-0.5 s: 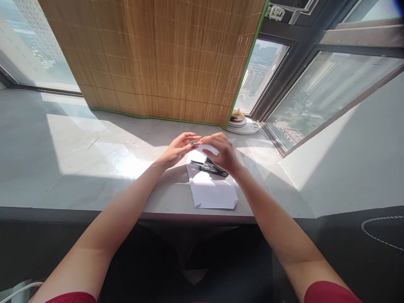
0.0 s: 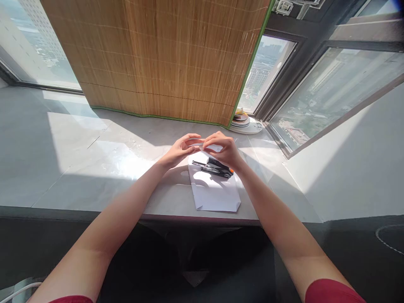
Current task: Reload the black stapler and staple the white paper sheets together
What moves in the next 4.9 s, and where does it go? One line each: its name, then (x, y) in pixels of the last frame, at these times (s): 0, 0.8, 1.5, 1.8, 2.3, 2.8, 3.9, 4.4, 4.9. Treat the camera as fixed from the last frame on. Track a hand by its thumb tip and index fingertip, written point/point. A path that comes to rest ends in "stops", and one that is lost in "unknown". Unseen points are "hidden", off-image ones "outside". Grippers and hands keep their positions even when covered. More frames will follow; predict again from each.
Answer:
strip of staples: (201, 147) (190, 141) (200, 156) (203, 158) (203, 159) (204, 154) (204, 158) (207, 158) hidden
left hand: (197, 144)/(199, 138) (188, 141)/(189, 140) (201, 158)/(201, 155) (203, 162)/(204, 159) (204, 163)/(204, 160) (204, 153)/(203, 152) (205, 162)/(204, 160) (204, 162)/(204, 159) (208, 170)/(206, 164)
right hand: (204, 147)/(204, 149) (249, 147)/(247, 148) (214, 167)/(213, 164) (216, 165)/(213, 163) (217, 164)/(214, 163) (218, 163)/(215, 160) (216, 164)/(214, 162) (219, 163)/(217, 160) (216, 168)/(213, 168)

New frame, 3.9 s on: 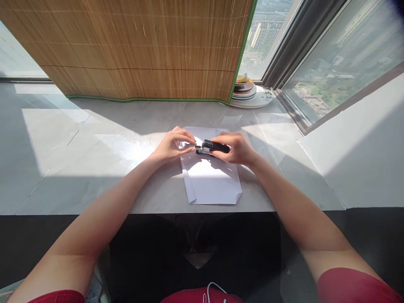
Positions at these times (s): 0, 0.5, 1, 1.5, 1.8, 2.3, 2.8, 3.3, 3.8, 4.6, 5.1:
black stapler: (213, 148) (216, 147) (211, 155) (223, 136) (242, 129) (238, 133) (230, 138) (222, 142) (219, 144) (215, 147) (230, 135)
white paper sheets: (210, 168) (210, 168) (210, 168) (210, 168) (209, 167) (206, 164) (203, 178) (194, 184) stops
left hand: (197, 150)/(196, 148) (196, 150)/(196, 147) (201, 160)/(198, 152) (190, 135)/(189, 132) (183, 139)/(188, 141) (180, 134)/(185, 132) (196, 147)/(200, 143) (202, 162)/(213, 156) (200, 159)/(213, 158) (201, 159)/(213, 159) (201, 160)/(212, 150)
right hand: (211, 151)/(209, 149) (214, 149)/(212, 146) (209, 158)/(206, 157) (224, 137)/(218, 132) (243, 129)/(238, 123) (234, 134)/(229, 129) (225, 138)/(219, 134) (217, 143)/(208, 140) (216, 144)/(206, 142) (213, 148)/(207, 149) (227, 139)/(223, 128)

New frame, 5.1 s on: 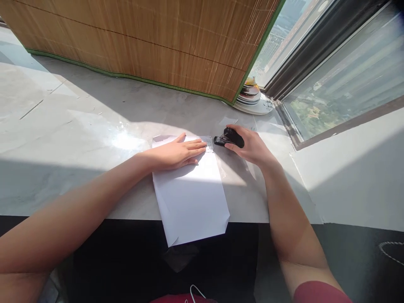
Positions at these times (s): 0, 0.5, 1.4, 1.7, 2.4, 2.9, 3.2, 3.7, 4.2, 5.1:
black stapler: (230, 138) (186, 154) (203, 144) (200, 140) (256, 153) (258, 155) (258, 155) (255, 152) (228, 147) (150, 146)
white paper sheets: (190, 189) (190, 189) (190, 189) (203, 172) (260, 175) (258, 176) (258, 176) (258, 176) (225, 168) (149, 170)
left hand: (199, 161)/(211, 152) (153, 111)/(159, 113) (153, 115)/(155, 115) (153, 116)/(156, 116) (156, 119)/(161, 120) (157, 128)/(164, 130) (154, 134)/(163, 132) (152, 142)/(160, 140) (131, 130)/(138, 124) (92, 134)/(104, 134)
right hand: (228, 142)/(226, 130) (190, 161)/(184, 151) (255, 120)/(254, 138) (203, 148)/(198, 130) (276, 152)/(269, 141) (285, 149)/(281, 157) (279, 149)/(279, 158) (267, 146)/(268, 152) (227, 134)/(222, 126) (233, 140)/(230, 150)

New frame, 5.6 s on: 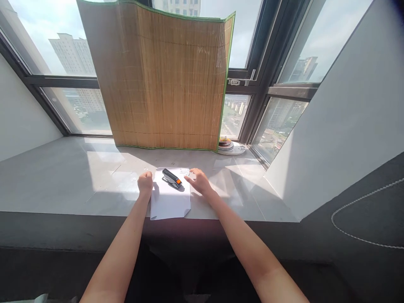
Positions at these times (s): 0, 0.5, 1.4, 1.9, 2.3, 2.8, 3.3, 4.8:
black stapler: (172, 178) (192, 177) (209, 182) (208, 183) (207, 183) (188, 183) (190, 180) (205, 186)
white paper sheets: (171, 194) (192, 193) (202, 194) stops
left hand: (150, 174)/(148, 179) (158, 176)/(156, 181) (192, 191)/(189, 188) (192, 191)/(186, 177) (189, 181)/(183, 173) (166, 180)/(172, 172) (167, 182)/(170, 173) (174, 166)/(173, 163)
right hand: (187, 175)/(189, 172) (194, 184)/(194, 180) (216, 185)/(214, 175) (215, 186)/(217, 182) (207, 188)/(206, 179) (194, 187)/(183, 185) (196, 184)/(191, 179) (241, 187)/(241, 189)

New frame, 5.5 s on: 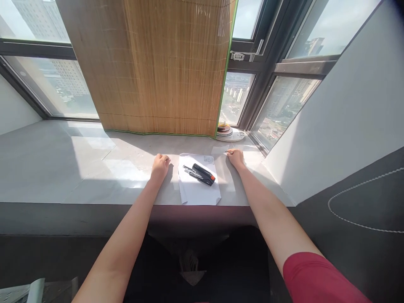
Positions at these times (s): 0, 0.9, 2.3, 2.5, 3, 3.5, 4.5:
black stapler: (202, 174) (201, 174) (200, 179) (198, 178) (228, 159) (226, 161) (221, 164)
left hand: (169, 160)/(169, 162) (187, 168)/(187, 165) (195, 182)/(192, 169) (195, 181)/(190, 171) (180, 167)/(182, 164) (180, 165)/(180, 164) (197, 172)/(198, 164)

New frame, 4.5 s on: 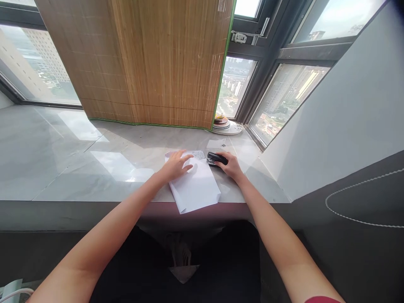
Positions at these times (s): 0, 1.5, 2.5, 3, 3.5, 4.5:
black stapler: (217, 159) (211, 159) (213, 157) (222, 154) (215, 154) (192, 165)
left hand: (190, 166)/(192, 159) (205, 179)/(211, 167) (205, 178)/(210, 167) (204, 178)/(207, 166) (191, 150)/(197, 148) (155, 136)/(153, 149)
right hand: (215, 162)/(214, 155) (214, 159)/(206, 153) (217, 159)/(210, 150) (224, 156)/(223, 148) (215, 157)/(214, 150) (234, 159)/(237, 165)

